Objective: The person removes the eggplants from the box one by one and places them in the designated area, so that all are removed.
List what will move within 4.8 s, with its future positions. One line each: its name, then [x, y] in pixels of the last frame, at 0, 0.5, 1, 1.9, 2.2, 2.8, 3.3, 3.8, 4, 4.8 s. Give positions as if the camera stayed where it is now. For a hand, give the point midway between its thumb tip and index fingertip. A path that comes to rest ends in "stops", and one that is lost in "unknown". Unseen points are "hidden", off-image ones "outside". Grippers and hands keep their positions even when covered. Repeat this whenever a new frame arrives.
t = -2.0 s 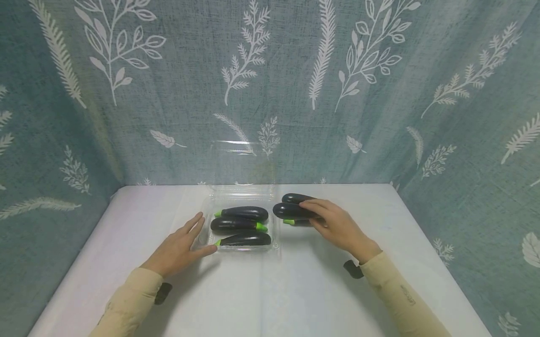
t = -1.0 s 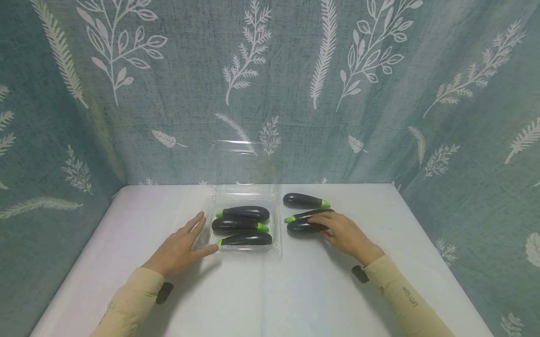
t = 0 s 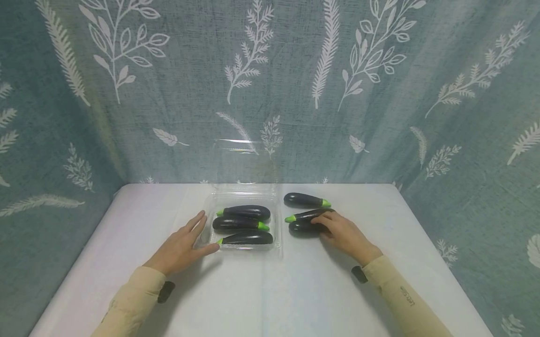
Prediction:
dark purple eggplant: [246, 212] [246, 212] [246, 212] [246, 212] [246, 212] [244, 211] [242, 212] [243, 212] [242, 208] [274, 205]
right hand: [310, 227] [307, 220] [297, 217] [257, 207] [247, 208] [243, 212] [243, 213] [244, 212] [244, 208] [279, 207]

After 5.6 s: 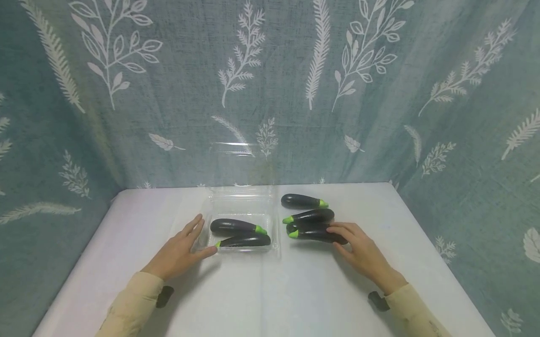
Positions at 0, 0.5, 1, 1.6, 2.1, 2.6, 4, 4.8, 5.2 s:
dark purple eggplant: [236, 227] [236, 227] [236, 227] [236, 227] [236, 227] [236, 227] [236, 227] [232, 225] [229, 218]
right hand: [323, 236] [319, 241] [319, 242] [311, 238] [284, 230] [253, 225] [226, 220] [222, 223] [221, 215]

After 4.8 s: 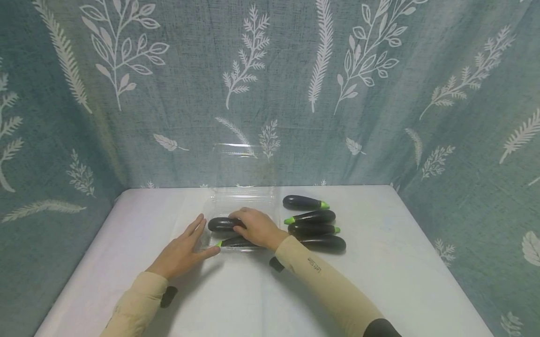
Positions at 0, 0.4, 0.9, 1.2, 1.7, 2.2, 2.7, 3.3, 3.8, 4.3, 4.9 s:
dark purple eggplant: [235, 225] [232, 217] [242, 205] [254, 200] [278, 202] [302, 197] [327, 200] [343, 213] [344, 221] stops
right hand: [225, 223] [224, 215] [235, 203] [246, 198] [269, 199] [294, 195] [318, 195] [336, 205] [338, 212] stops

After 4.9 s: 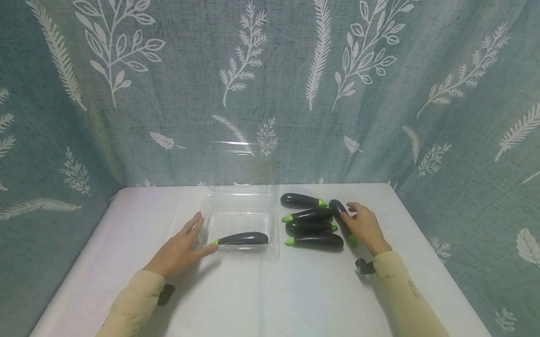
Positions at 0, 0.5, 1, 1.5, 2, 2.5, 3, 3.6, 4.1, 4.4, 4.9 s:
right hand: [337, 208] [337, 201] [319, 197] [298, 199] [278, 207] [259, 214] [244, 222] [232, 229] [232, 237] [233, 236] [233, 230]

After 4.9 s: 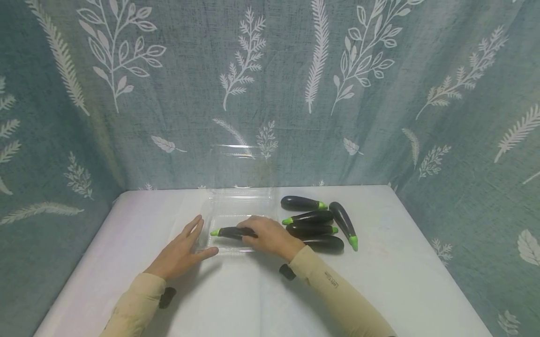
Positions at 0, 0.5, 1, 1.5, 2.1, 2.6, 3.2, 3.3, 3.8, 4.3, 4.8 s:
dark purple eggplant: [240, 233] [241, 224] [251, 212] [264, 207] [284, 202] [297, 199] [333, 198] [336, 199] [352, 200] [358, 207] [358, 213]
right hand: [234, 232] [237, 223] [246, 214] [258, 208] [278, 203] [291, 201] [325, 198] [329, 198] [346, 200] [351, 205] [350, 210]

